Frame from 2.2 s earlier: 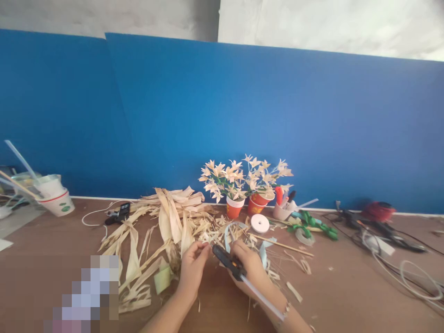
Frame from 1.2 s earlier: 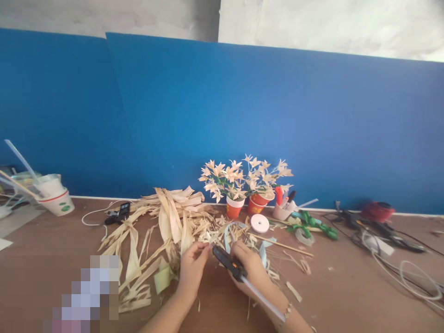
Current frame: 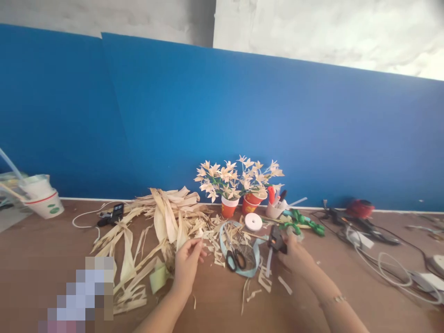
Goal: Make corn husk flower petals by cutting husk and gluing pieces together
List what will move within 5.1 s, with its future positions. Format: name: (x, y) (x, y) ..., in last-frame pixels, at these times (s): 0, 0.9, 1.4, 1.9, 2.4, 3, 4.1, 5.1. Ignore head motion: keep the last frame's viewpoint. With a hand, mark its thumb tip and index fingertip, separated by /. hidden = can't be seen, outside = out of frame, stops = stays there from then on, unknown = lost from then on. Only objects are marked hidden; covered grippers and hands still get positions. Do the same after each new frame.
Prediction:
black hot glue gun: (276, 240) (283, 251) stops
small corn husk flower: (201, 234) (197, 237) (199, 237) (199, 237) (200, 237) (204, 240) stops
right hand: (280, 252)/(280, 243) (209, 242)/(202, 239) (206, 238)/(203, 239) (208, 236)/(204, 238) (208, 237)/(203, 239) (207, 235)/(210, 242) (206, 243)/(208, 250) (207, 241)/(210, 244)

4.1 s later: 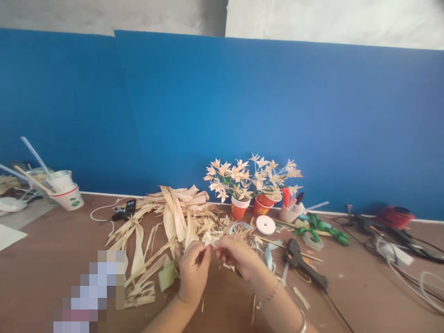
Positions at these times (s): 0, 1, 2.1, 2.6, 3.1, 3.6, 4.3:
small corn husk flower: (212, 244) (214, 245) (223, 252) (223, 254) (219, 246) (220, 241) (219, 248)
left hand: (208, 248)/(212, 253) (210, 249)/(213, 253) (220, 255)/(220, 260) (219, 256)/(221, 263) (215, 250)/(216, 253) (214, 248)/(211, 247) (218, 250)/(218, 251)
right hand: (216, 244)/(217, 252) (217, 243)/(219, 246) (222, 238)/(221, 243) (224, 250)/(224, 249) (222, 241)/(225, 245) (224, 237)/(225, 239) (220, 241)/(219, 242)

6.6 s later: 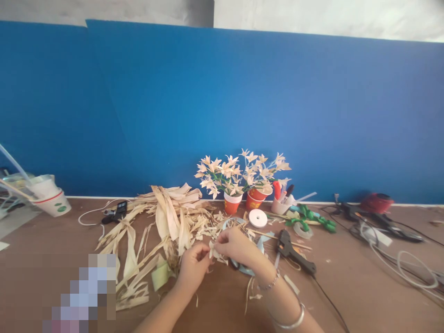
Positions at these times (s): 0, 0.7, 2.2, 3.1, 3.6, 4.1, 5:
small corn husk flower: (212, 249) (209, 247) (209, 244) (220, 268) (218, 258) (211, 247) (212, 244)
left hand: (212, 255)/(212, 258) (211, 249)/(208, 255) (212, 248)/(210, 252) (224, 275)/(218, 276) (222, 265)/(216, 267) (216, 252)/(209, 260) (217, 251)/(213, 252)
right hand: (220, 250)/(218, 253) (217, 250)/(216, 254) (216, 241)/(212, 236) (217, 265)/(216, 267) (219, 248)/(211, 245) (215, 250)/(213, 254) (217, 241)/(215, 243)

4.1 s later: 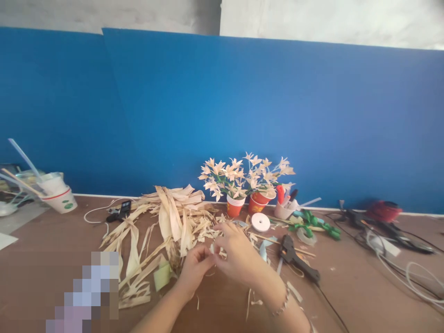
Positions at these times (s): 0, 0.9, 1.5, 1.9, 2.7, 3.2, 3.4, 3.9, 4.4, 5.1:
black hot glue gun: (295, 257) (295, 257) (293, 251) (292, 248) (226, 260) (225, 260) (226, 261) (228, 263) (230, 264) (235, 251)
small corn husk flower: (213, 250) (214, 247) (211, 242) (212, 243) (207, 242) (207, 242) (208, 243) (211, 245) (211, 246) (211, 242)
left hand: (218, 254)/(210, 262) (219, 254)/(215, 254) (215, 247)/(211, 252) (213, 244)/(211, 250) (208, 244)/(209, 250) (207, 244)/(209, 252) (208, 245)/(209, 252) (210, 250)/(210, 257) (210, 249)/(209, 257) (211, 247)/(213, 255)
right hand: (217, 253)/(215, 257) (219, 244)/(217, 246) (257, 230)/(253, 230) (301, 258)/(298, 248) (230, 265)/(229, 265) (229, 264)/(229, 265) (229, 262)/(230, 264) (230, 261)/(229, 261) (232, 263)/(231, 262) (232, 254)/(236, 260)

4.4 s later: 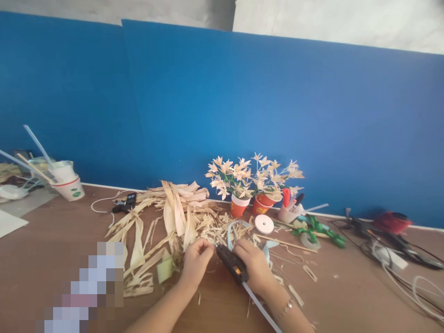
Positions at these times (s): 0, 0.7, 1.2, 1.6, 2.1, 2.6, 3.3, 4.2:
black hot glue gun: (233, 263) (240, 250) (291, 247) (293, 250) (297, 254) stops
small corn husk flower: (214, 243) (215, 239) (203, 233) (196, 228) (197, 229) (206, 236) (209, 239) (210, 241)
left hand: (213, 247)/(212, 254) (215, 244)/(216, 253) (204, 235)/(204, 239) (199, 233)/(198, 235) (199, 234)/(199, 237) (206, 238)/(206, 242) (208, 244)/(209, 246) (208, 244)/(212, 248)
right hand: (234, 262)/(233, 261) (234, 254)/(239, 259) (295, 259)/(286, 244) (280, 247)/(275, 244) (221, 246)/(222, 249) (222, 241)/(219, 241) (218, 242)/(213, 244) (217, 241)/(214, 244)

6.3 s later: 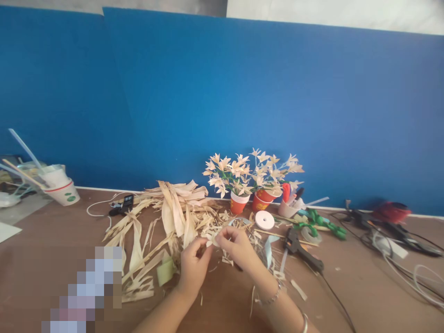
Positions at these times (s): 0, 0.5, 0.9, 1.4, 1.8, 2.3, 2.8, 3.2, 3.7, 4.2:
small corn husk flower: (212, 240) (210, 241) (210, 241) (211, 243) (208, 242) (203, 234) (204, 231) (207, 237) stops
black-handled scissors: (238, 265) (238, 265) (238, 265) (238, 265) (238, 265) (243, 248) (258, 250) (243, 258) stops
left hand: (210, 245)/(211, 249) (208, 244)/(210, 250) (209, 245)/(210, 251) (208, 247)/(211, 250) (209, 246)/(209, 252) (209, 237)/(207, 243) (206, 235)/(209, 228) (214, 241)/(213, 239) (214, 242)/(214, 242) (213, 241)/(211, 247)
right hand: (218, 238)/(221, 244) (214, 243)/(219, 248) (211, 244)/(217, 249) (216, 242)/(220, 246) (233, 232)/(233, 238) (250, 255)/(244, 247) (258, 258)/(247, 247) (248, 263)/(235, 257) (245, 263)/(234, 258) (248, 266)/(239, 258)

